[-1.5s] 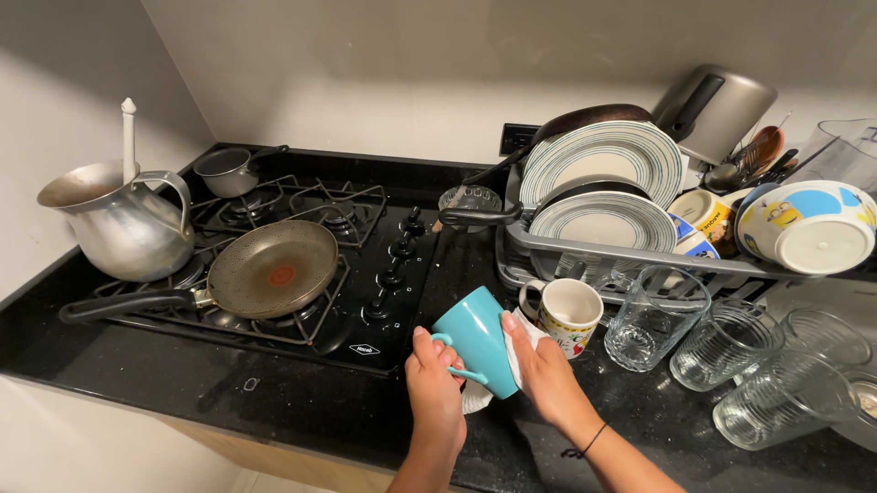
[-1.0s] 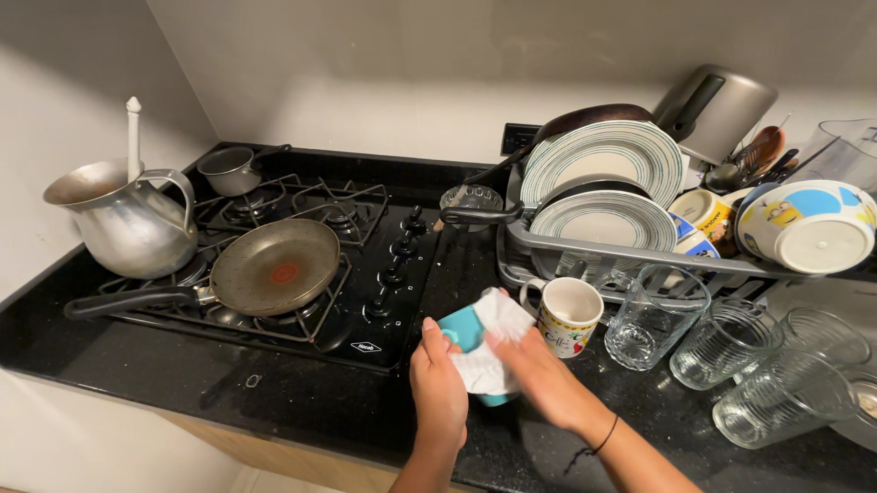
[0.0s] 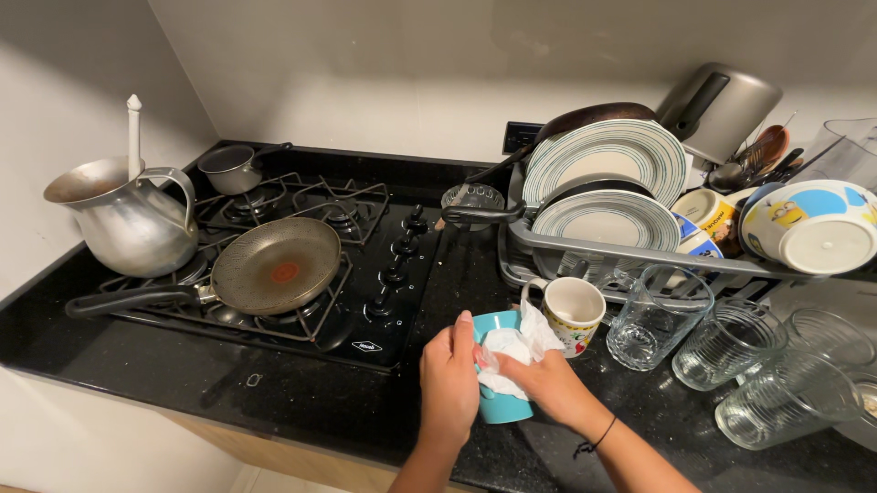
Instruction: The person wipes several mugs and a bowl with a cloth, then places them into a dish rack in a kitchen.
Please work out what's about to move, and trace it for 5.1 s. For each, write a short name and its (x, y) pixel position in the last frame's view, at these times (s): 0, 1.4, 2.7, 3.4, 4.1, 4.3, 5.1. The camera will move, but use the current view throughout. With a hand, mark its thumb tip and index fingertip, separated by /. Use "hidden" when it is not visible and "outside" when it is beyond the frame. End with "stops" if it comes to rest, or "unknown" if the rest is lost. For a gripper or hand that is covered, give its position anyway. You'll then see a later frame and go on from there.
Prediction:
teal mug: (500, 367) (497, 379) (494, 359) (516, 330) (463, 341) (487, 330) (468, 351)
white wiping cloth: (518, 351) (506, 342) (531, 325) (526, 374) (554, 354) (503, 372) (514, 366)
left hand: (464, 315)/(473, 361) (443, 323)/(469, 357) (431, 310)/(441, 340) (449, 326)/(465, 338) (420, 335)/(459, 338) (446, 320)/(458, 319) (465, 330)/(447, 317)
right hand: (484, 354)/(490, 358) (478, 338)/(480, 340) (520, 307)/(496, 321) (490, 367)/(518, 328) (558, 349)/(538, 359) (485, 392)/(471, 365) (516, 346)/(504, 342)

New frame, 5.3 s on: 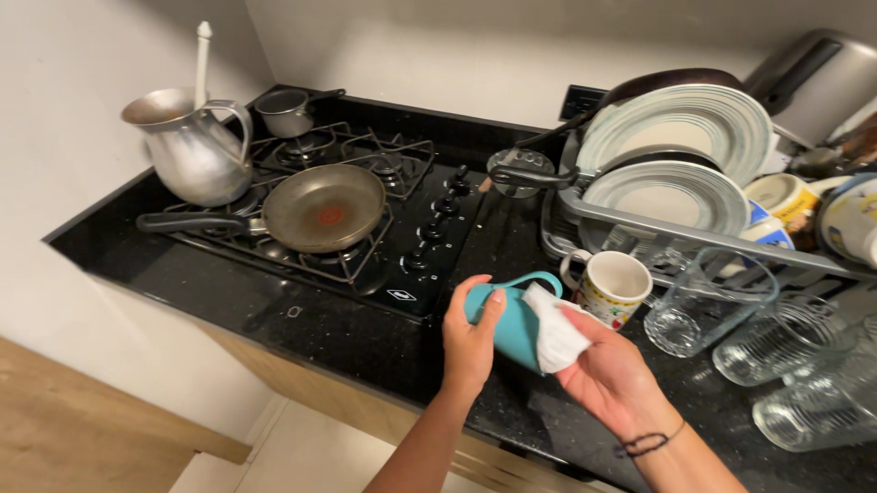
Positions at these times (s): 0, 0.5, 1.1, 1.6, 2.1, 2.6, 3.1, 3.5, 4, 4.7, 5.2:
teal mug: (513, 325) (518, 327) (522, 312) (522, 316) (517, 309) (509, 312) (509, 311) (496, 319) (497, 311) (487, 296) (499, 302)
white wiping cloth: (554, 333) (571, 332) (553, 333) (543, 342) (579, 298) (533, 372) (549, 312) (526, 377) (557, 319) (519, 307) (534, 320)
left hand: (497, 293)/(491, 280) (503, 293)/(493, 284) (509, 273)/(504, 283) (521, 265)/(507, 296) (510, 264)/(507, 276) (502, 266)/(498, 291) (505, 265)/(507, 293) (494, 277)/(492, 302) (479, 266)/(474, 284) (476, 272)/(481, 293) (483, 278)/(472, 290)
right hand: (562, 309)/(539, 298) (579, 297)/(549, 295) (522, 349)/(519, 326) (509, 358)/(509, 315) (532, 307)/(523, 291) (526, 376)/(516, 374) (524, 322)/(515, 300) (525, 377)/(495, 348) (557, 303)/(552, 294) (510, 318)/(555, 269) (563, 272)/(559, 300)

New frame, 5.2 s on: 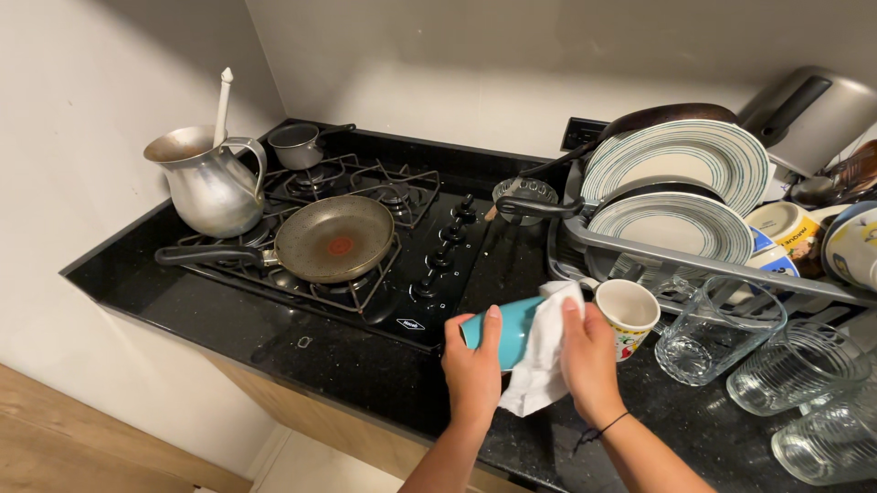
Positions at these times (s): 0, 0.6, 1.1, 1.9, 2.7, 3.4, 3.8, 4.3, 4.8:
teal mug: (508, 333) (511, 348) (522, 339) (522, 349) (542, 339) (557, 379) (567, 369) (551, 324) (558, 309)
white wiping cloth: (544, 351) (538, 358) (547, 334) (555, 362) (585, 342) (578, 351) (616, 351) (629, 426) (644, 436)
left hand: (492, 310)/(481, 321) (505, 314)/(488, 320) (490, 317)/(510, 330) (506, 314)/(515, 330) (502, 309)/(527, 324) (554, 367)/(528, 306) (558, 398)/(519, 350) (549, 357)/(509, 348) (559, 342)/(524, 341)
right hand: (571, 302)/(568, 330) (537, 326)/(525, 313) (564, 339)/(565, 305) (575, 333)/(588, 335) (616, 321)/(602, 358) (598, 337)/(603, 372) (657, 312)/(638, 349) (629, 356)/(646, 371) (643, 366)/(660, 374)

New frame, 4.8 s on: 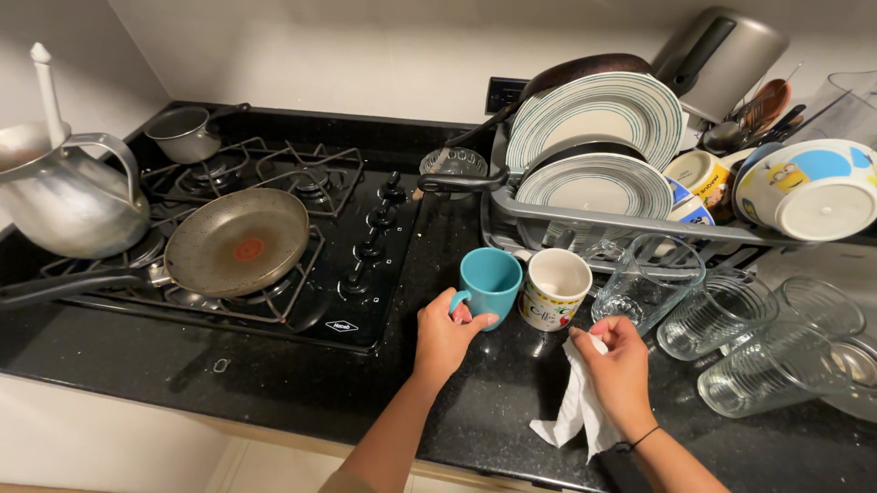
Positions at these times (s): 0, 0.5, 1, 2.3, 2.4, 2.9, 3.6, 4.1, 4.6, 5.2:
white wiping cloth: (581, 400) (578, 397) (573, 389) (571, 362) (570, 355) (599, 311) (708, 300) (869, 274) outside (867, 203)
left hand: (493, 320)/(457, 325) (495, 318)/(458, 324) (494, 314)/(462, 314) (522, 281)/(498, 265) (563, 307)/(543, 277) (603, 288)/(587, 295) (678, 246)/(659, 259) (739, 210)/(711, 210) (834, 151)/(728, 174) (861, 161)/(756, 163)
right hand: (575, 332)/(592, 336) (569, 329)/(592, 307) (550, 316)/(587, 283) (588, 289)/(610, 311) (594, 282)/(613, 300) (631, 268)/(632, 253) (726, 279)/(693, 265) outside/(867, 238) outside outside/(845, 186)

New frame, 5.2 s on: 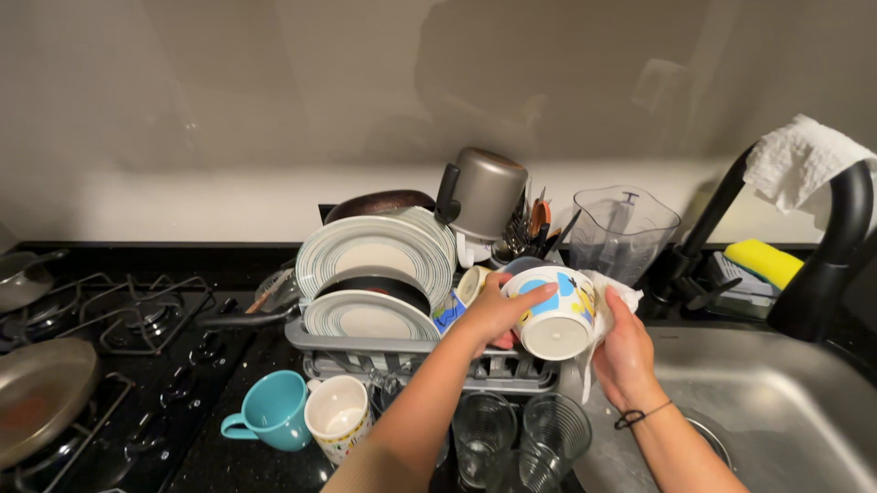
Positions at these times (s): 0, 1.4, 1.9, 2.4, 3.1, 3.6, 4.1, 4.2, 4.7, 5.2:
white wiping cloth: (606, 308) (613, 327) (622, 330) (532, 247) (515, 356) (456, 273) (435, 279) (419, 295) (462, 376) (447, 398)
white cartoon-print bowl: (552, 312) (557, 318) (519, 329) (497, 300) (476, 315) (443, 327) (414, 347) (408, 356) (424, 345) (398, 357)
left hand: (552, 284)/(510, 279) (521, 290)/(521, 311) (476, 300)/(477, 322) (471, 292)/(487, 310) (450, 300)/(470, 314) (442, 304)/(458, 318) (409, 322)/(422, 348) (400, 330)/(411, 361) (374, 372)/(379, 369) (368, 361)/(349, 398)
right hand: (605, 284)/(593, 291) (625, 298)/(619, 307) (654, 305)/(647, 309) (521, 312)/(507, 270) (498, 280)/(485, 279) (447, 302)/(461, 260) (412, 323)/(428, 280) (407, 322)/(425, 279) (442, 293)/(444, 312) (431, 301)/(426, 326)

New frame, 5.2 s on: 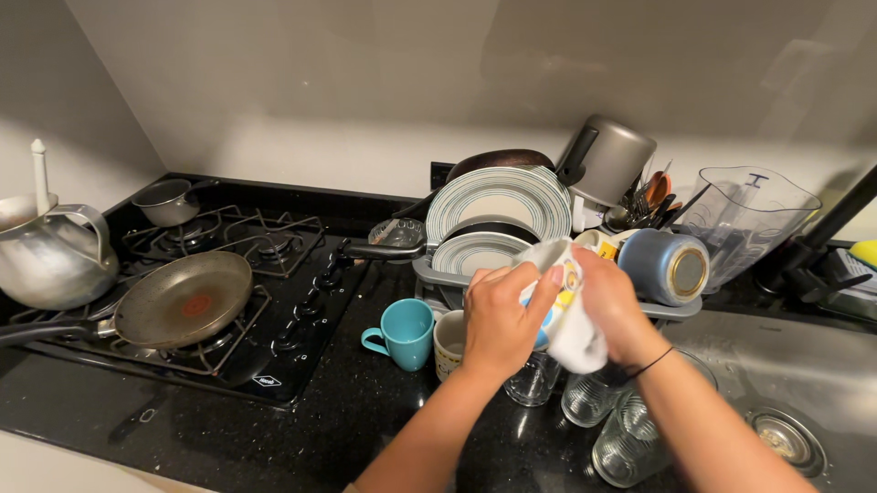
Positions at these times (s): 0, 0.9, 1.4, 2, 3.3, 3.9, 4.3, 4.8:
white wiping cloth: (577, 336) (596, 328) (526, 364) (560, 332) (517, 310) (502, 312) (543, 331) (501, 301)
white cartoon-print bowl: (551, 288) (546, 305) (530, 297) (518, 294) (482, 283) (493, 328) (471, 327) (481, 337)
left hand: (560, 273)/(530, 306) (537, 288)/(524, 326) (519, 260)/(506, 303) (496, 286)/(497, 277) (436, 280)/(470, 291) (474, 304)/(492, 321) (425, 293)/(451, 298) (448, 304)/(473, 327)
right hand: (573, 246)/(558, 271) (562, 264)/(551, 279) (545, 271)/(526, 295) (568, 261)/(548, 270) (502, 305)/(549, 265) (492, 272)/(494, 298) (502, 307)/(523, 290) (505, 265)/(473, 295)

